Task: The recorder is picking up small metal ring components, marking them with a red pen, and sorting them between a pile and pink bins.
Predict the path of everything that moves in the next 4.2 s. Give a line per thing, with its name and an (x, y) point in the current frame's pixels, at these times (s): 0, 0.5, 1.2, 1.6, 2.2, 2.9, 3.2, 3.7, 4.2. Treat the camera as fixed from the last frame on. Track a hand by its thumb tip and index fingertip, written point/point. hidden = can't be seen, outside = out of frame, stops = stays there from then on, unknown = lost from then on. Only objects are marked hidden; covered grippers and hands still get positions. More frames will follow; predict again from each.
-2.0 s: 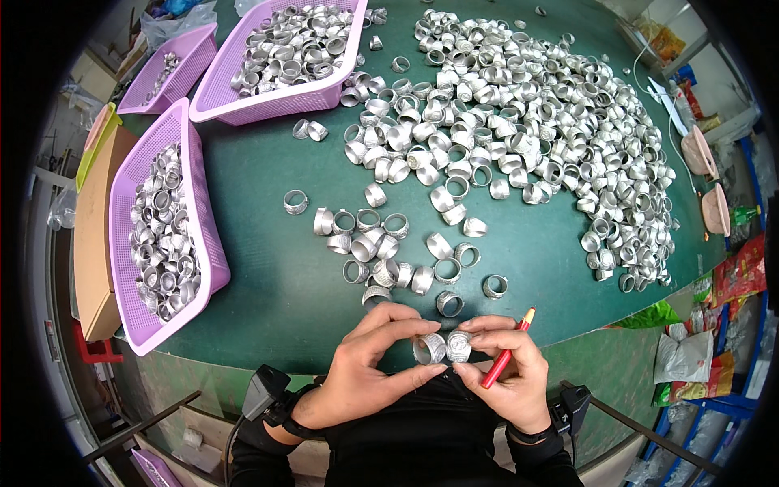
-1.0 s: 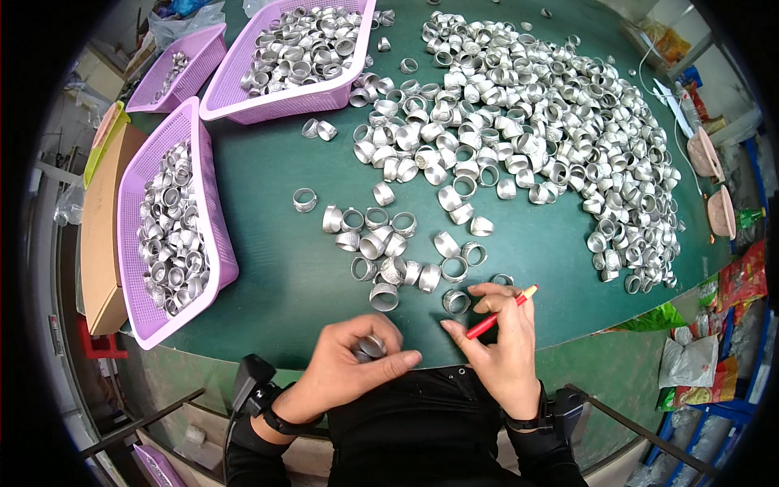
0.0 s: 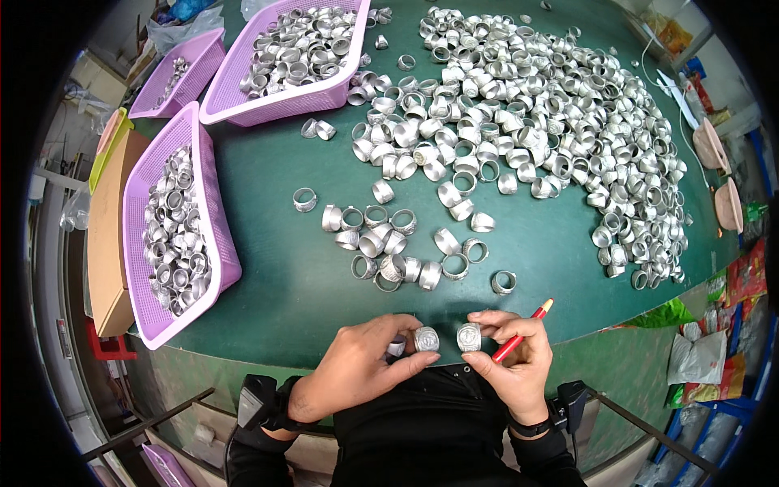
red marking pencil: (522, 331) (510, 338) (533, 339) (543, 350) (520, 340) (544, 340) (543, 350) (520, 289) (495, 309)
silver metal ring: (396, 348) (401, 353) (391, 352) (388, 352) (389, 385) hidden hidden hidden hidden
silver metal ring: (425, 340) (431, 349) (433, 355) (431, 356) (430, 367) (329, 252) hidden hidden hidden
silver metal ring: (469, 337) (466, 357) (464, 348) (473, 352) (475, 357) hidden hidden hidden hidden
silver metal ring: (503, 282) (503, 282) (503, 282) (503, 282) (503, 282) (503, 282) (503, 282) (494, 288) (454, 317)
left hand: (432, 358)/(412, 326) (419, 358)/(442, 323) (429, 360)/(427, 332) (414, 349)/(431, 330) (419, 355)/(442, 350) (319, 196)/(333, 211) (229, 19)/(220, 14) (386, 294)/(388, 264) (429, 301)/(413, 278)
right hand: (463, 357)/(495, 333) (461, 380)/(493, 347) (456, 367)/(487, 345) (460, 372)/(498, 356) (475, 380)/(502, 355) (505, 358)/(522, 347) (547, 359)/(530, 372) (478, 304)/(489, 279) (458, 336)/(460, 311)

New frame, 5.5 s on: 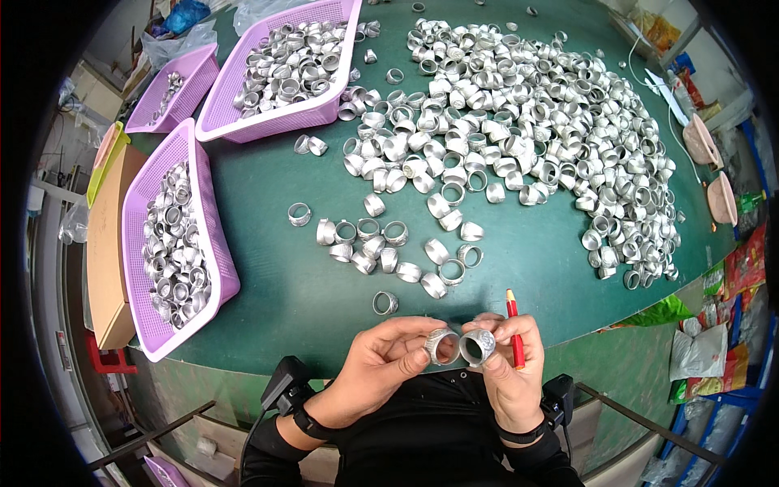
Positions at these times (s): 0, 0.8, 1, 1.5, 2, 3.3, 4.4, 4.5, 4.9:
red marking pencil: (515, 329) (529, 339) (533, 341) (543, 312) (532, 322) (516, 318) (500, 340) (499, 343) (496, 352)
silver metal ring: (477, 347) (466, 352) (470, 352) (485, 304) (485, 304) (482, 309) (456, 349) (449, 351) (445, 361)
silver metal ring: (443, 347) (434, 360) (432, 359) (424, 354) (444, 357) hidden hidden hidden hidden
silver metal ring: hidden hidden hidden hidden (393, 328) (393, 328) (415, 355) (414, 356) (411, 362)
left hand: (422, 356)/(440, 321) (445, 386)/(436, 339) (446, 388)/(435, 339) (431, 377)/(424, 325) (442, 376)/(439, 342) (164, 276)/(149, 268) (400, 362)/(424, 337) (414, 371)/(413, 329) (415, 371)/(413, 342)
right hand: (478, 364)/(497, 336) (454, 366)/(481, 343) (455, 368)/(487, 346) (491, 318)/(508, 316) (537, 336)/(512, 299) (478, 322)/(487, 302) (459, 365)/(476, 330) (451, 372)/(472, 334) (432, 385)/(458, 350)

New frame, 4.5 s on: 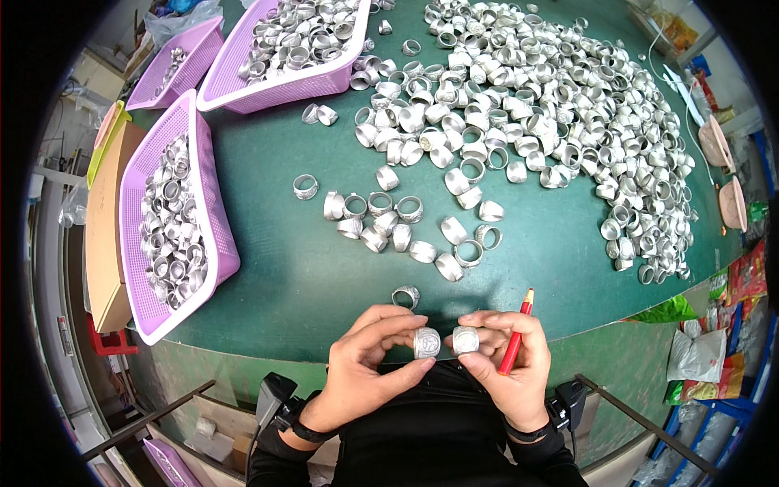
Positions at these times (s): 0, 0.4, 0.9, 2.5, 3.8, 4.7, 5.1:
red marking pencil: (516, 332) (512, 341) (520, 297) (519, 351) (529, 315) (515, 264) (519, 278)
silver metal ring: (465, 340) (460, 350) (327, 371) hidden hidden hidden hidden
silver metal ring: (405, 297) (405, 297) (405, 297) (423, 346) (404, 343) hidden hidden
silver metal ring: (449, 268) (449, 268) (449, 268) (447, 348) (471, 317) stops
silver metal ring: (469, 253) (469, 253) (469, 253) (469, 253) (469, 253) (482, 268) (496, 281)
silver metal ring: (306, 186) (306, 186) (306, 186) (306, 186) (306, 186) (306, 183) (347, 204)
left hand: (426, 360)/(425, 314) (424, 358)/(424, 327) (380, 390)/(343, 394) (423, 364)/(419, 323) (385, 339)/(417, 338) (356, 224)/(328, 175) (436, 297)/(427, 239)
right hand: (464, 361)/(488, 322) (442, 374)/(473, 338) (471, 304)/(491, 288) (442, 369)/(483, 354) (479, 327)/(498, 314) (478, 275)/(486, 256) (482, 287)/(483, 272)

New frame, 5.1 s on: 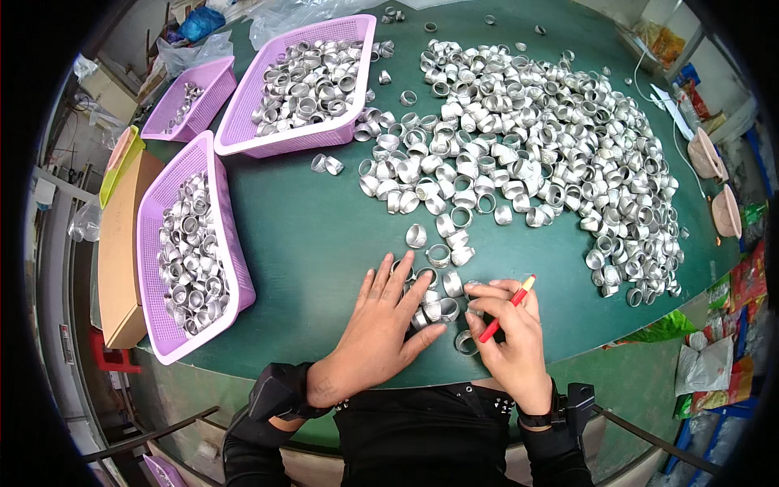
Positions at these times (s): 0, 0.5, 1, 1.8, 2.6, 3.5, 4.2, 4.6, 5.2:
red marking pencil: (506, 309) (535, 342) (539, 339) (482, 390) (479, 383) (471, 383) (487, 351) (519, 341) (551, 340)
silver metal ring: (466, 342) (466, 342) (466, 342) (466, 342) (466, 342) (466, 342) (469, 345) (476, 329) (520, 325)
silver metal ring: (487, 313) (502, 326) (497, 335) (428, 341) (428, 341) (428, 341) (428, 341) (395, 337) (395, 340)
silver metal ring: hidden (430, 336) (431, 343) (418, 378) (417, 377) (423, 389) hidden hidden hidden
silver metal ring: (353, 246) (403, 271) stops
left hand: (434, 328)/(425, 277) (424, 349)/(428, 325) (427, 360)/(434, 321) (417, 392)/(423, 363) (410, 390)/(418, 357) (427, 407)/(425, 368) (396, 333)/(380, 332) (391, 354)/(393, 345) (398, 354)/(391, 330)
right hand: (474, 319)/(473, 305) (503, 344)/(507, 337) (491, 353)/(515, 339) (455, 392)/(460, 373) (443, 384)/(455, 362) (446, 385)/(442, 365) (440, 358)/(452, 338) (467, 346)/(489, 330) (516, 341)/(535, 326)

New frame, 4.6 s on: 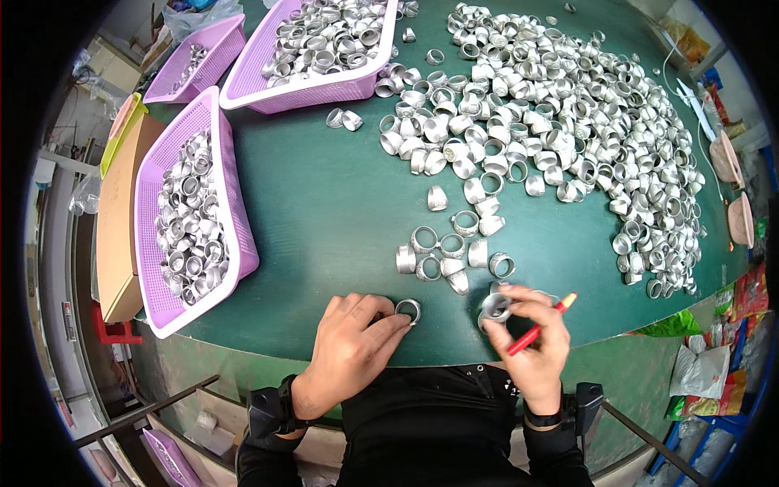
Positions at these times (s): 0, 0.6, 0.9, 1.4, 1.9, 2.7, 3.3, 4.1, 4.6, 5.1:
red marking pencil: (542, 324) (571, 324) (552, 364) (534, 348) (535, 355) (536, 338) (534, 334) (515, 364) (472, 361) (530, 365)
silver metal ring: (495, 307) (538, 306) (503, 359) (498, 345) (481, 353) (400, 318) hidden hidden hidden hidden
silver metal ring: (408, 312) (407, 315) (457, 352) (464, 346) (449, 349) hidden hidden hidden hidden hidden
silver metal ring: (489, 319) (489, 319) (489, 319) (489, 319) (489, 319) (489, 319) (504, 323) stops
silver metal ring: (458, 281) (458, 281) (458, 281) (458, 281) (458, 281) (458, 281) (456, 324) (432, 335) (420, 338) (408, 341)
left hand: (402, 330)/(404, 321) (409, 330)/(403, 303) (451, 370)/(454, 336) (441, 352)/(467, 325) (447, 363)/(450, 328) (446, 317)/(420, 323) (430, 349)/(445, 338) (430, 356)/(429, 333) unknown
right hand: (485, 325)/(511, 309) (533, 323)/(555, 308) (487, 380)/(526, 354) (503, 365)/(516, 333) (468, 370)/(503, 342) (483, 343)/(518, 337) (478, 342)/(515, 330) (495, 355)/(489, 341) (441, 355)/(459, 347) (513, 357)/(503, 339)

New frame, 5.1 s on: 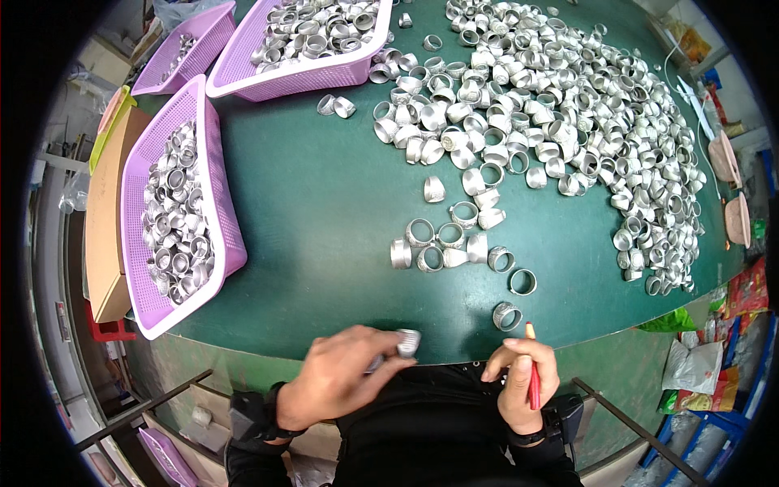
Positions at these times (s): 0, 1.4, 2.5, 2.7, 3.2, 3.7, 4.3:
red marking pencil: (533, 366) (485, 333) (488, 352) (490, 347) (476, 350) (474, 369) (451, 347)
silver metal ring: (400, 253) (406, 309) (398, 300) (393, 308) (433, 351) (396, 321) (396, 330)
left hand: (404, 364)/(399, 340) (400, 330)/(396, 320) (409, 316)/(384, 278) (408, 324)/(387, 296) (428, 373)/(426, 318) (396, 342)/(385, 314) (392, 349)/(390, 319)
right hand: (517, 359)/(506, 340) (463, 339)/(453, 321) (453, 337)/(468, 340) (455, 335)/(471, 335) (442, 348)/(446, 334) (445, 355)/(432, 341) (418, 343)/(428, 334)

